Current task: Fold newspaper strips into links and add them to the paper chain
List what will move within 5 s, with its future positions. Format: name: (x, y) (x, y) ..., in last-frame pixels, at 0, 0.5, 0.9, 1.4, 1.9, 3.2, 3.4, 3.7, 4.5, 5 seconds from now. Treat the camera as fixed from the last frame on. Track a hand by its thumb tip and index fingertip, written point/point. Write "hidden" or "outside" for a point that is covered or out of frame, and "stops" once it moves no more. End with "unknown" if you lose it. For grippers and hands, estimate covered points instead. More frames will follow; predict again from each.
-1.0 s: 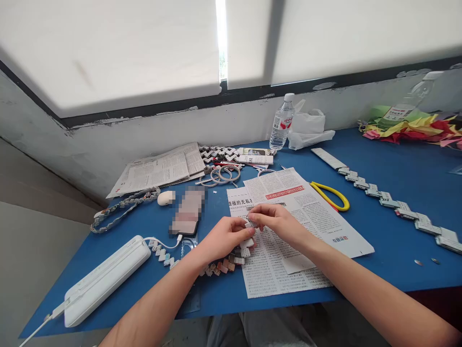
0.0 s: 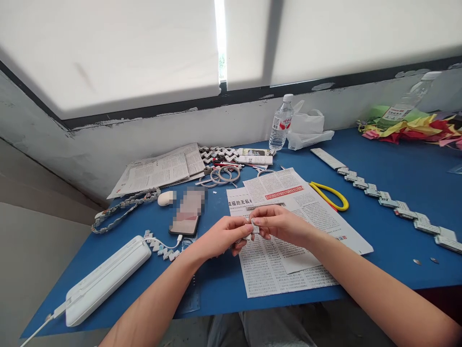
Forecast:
folded newspaper strip: (269, 205) (269, 205) (269, 205) (258, 205) (245, 213) (238, 215) (240, 216) (241, 216) (245, 217) (253, 219)
left hand: (258, 226)/(253, 241) (254, 237)/(245, 251) (256, 236)/(249, 249) (240, 224)/(230, 233) (244, 212)/(243, 212) (244, 209)/(245, 214) (245, 211)/(243, 219) (252, 215)/(247, 222) (255, 217)/(251, 232) (252, 215)/(251, 226)
right hand: (252, 222)/(250, 224) (246, 230)/(250, 236) (243, 229)/(246, 235) (259, 205)/(258, 208) (248, 218)/(245, 215) (257, 227)/(245, 227) (253, 232)/(247, 234) (247, 226)/(244, 221) (248, 223)/(245, 211) (261, 219)/(255, 221)

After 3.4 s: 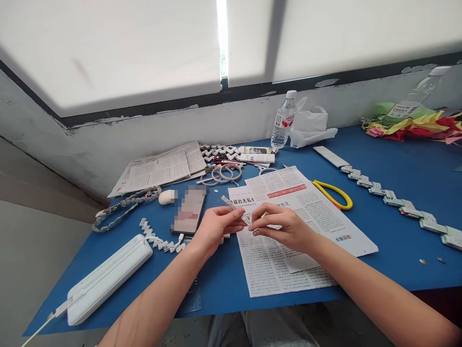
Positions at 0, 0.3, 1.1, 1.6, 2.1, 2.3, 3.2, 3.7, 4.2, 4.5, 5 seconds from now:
folded newspaper strip: (243, 215) (244, 215) (248, 216) (256, 218) (250, 219) (249, 219) (255, 216) (256, 211) (256, 213) (256, 213) (253, 212)
left hand: (248, 210)/(245, 218) (255, 214)/(249, 221) (258, 216)/(254, 231) (255, 214)/(254, 225) (251, 215)/(252, 222) (251, 218)/(253, 217) (250, 221)/(255, 213) (253, 220)/(257, 208) (250, 220)/(257, 211) (250, 220)/(256, 210) (252, 215)/(262, 203)
right hand: (256, 231)/(250, 233) (250, 225)/(247, 220) (251, 222)/(247, 210) (265, 218)/(259, 220) (254, 226)/(250, 224) (252, 226)/(247, 219) (260, 219)/(256, 214) (263, 214)/(260, 214) (265, 213)/(261, 217) (264, 212)/(261, 216) (259, 217)/(252, 213)

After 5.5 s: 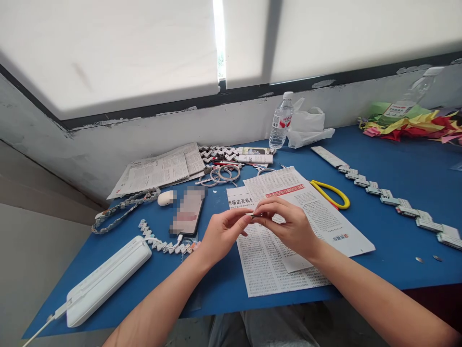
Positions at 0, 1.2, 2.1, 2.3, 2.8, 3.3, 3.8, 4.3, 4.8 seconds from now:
left hand: (252, 218)/(257, 212) (248, 212)/(243, 224) (248, 221)/(252, 217) (247, 221)/(252, 217) (249, 223)/(254, 217) (249, 218)/(256, 211) (254, 220)/(257, 228) stops
right hand: (256, 218)/(254, 217) (255, 223)/(252, 215) (257, 218)/(251, 215) (257, 217)/(253, 216) (257, 215)/(256, 216) (256, 217)/(252, 215) (255, 222)/(252, 221) (254, 224)/(250, 224) (253, 225)/(248, 224)

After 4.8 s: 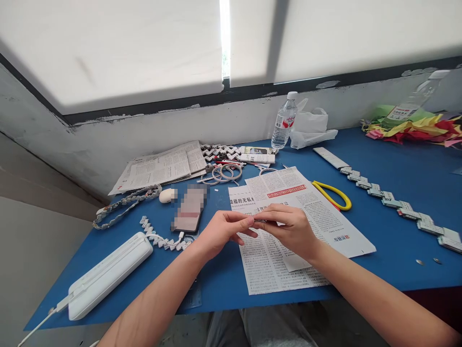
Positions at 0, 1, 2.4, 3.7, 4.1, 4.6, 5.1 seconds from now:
folded newspaper strip: (257, 222) (254, 218) (257, 214) (251, 215) (251, 212) (251, 215) (254, 216)
left hand: (257, 220)/(262, 226) (254, 216)/(255, 224) (252, 217)/(249, 229) (248, 216)/(250, 226) (250, 218)/(253, 220) (252, 212)/(260, 217) (251, 211)/(255, 219)
right hand: (255, 224)/(250, 222) (254, 219)/(250, 220) (255, 217)/(253, 214) (253, 214)/(252, 216) (255, 215)/(256, 217) (253, 220)/(253, 220) (257, 217)/(253, 216)

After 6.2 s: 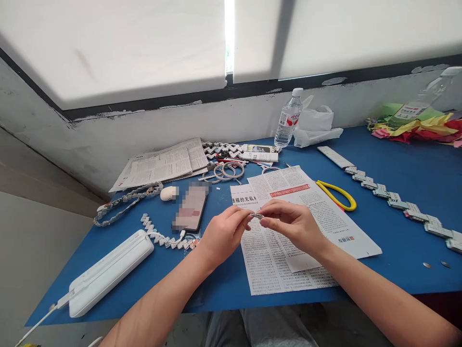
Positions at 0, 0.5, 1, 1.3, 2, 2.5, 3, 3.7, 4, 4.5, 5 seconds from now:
folded newspaper strip: (257, 216) (261, 220) (263, 225) (259, 221) (252, 217) (261, 202) (253, 216) (252, 222) (253, 217) (257, 212) (259, 218)
left hand: (251, 219)/(258, 218) (256, 226)/(263, 227) (262, 223)/(261, 235) (258, 217)/(252, 236) (256, 215)/(246, 232) (240, 219)/(235, 217) (249, 224)/(249, 225) (255, 227)/(250, 226) (254, 216)/(255, 217) (256, 220)/(257, 206) (254, 225)/(260, 215)
right hand: (260, 221)/(257, 217) (268, 222)/(265, 224) (263, 230)/(259, 224) (260, 227)/(261, 229) (256, 223)/(251, 223) (261, 206)/(258, 206) (253, 219)/(249, 217) (251, 219)/(253, 224) (255, 218)/(253, 220) (263, 218)/(254, 210) (264, 219)/(257, 219)

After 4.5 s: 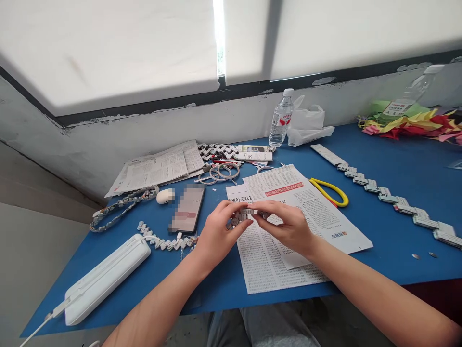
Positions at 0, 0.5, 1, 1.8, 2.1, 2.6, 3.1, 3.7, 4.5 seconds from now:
zigzag newspaper chain: (182, 243) (181, 242) (183, 242) (186, 246) (191, 255) (197, 212) (207, 139) (231, 251) (199, 243)
folded newspaper strip: (250, 212) (252, 218) (251, 211) (258, 215) (277, 239) (259, 196) (229, 123) (249, 203) (254, 209)
left hand: (251, 220)/(251, 207) (248, 225)/(254, 215) (250, 219)/(250, 206) (260, 228)/(244, 237) (273, 254)/(253, 264) unknown
right hand: (257, 217)/(248, 210) (258, 219)/(251, 219) (252, 215)/(244, 208) (264, 209)/(257, 211) (242, 216)/(238, 220) (237, 232)/(234, 239) (241, 222)/(235, 223) (255, 207)/(251, 203) (258, 209)/(252, 208)

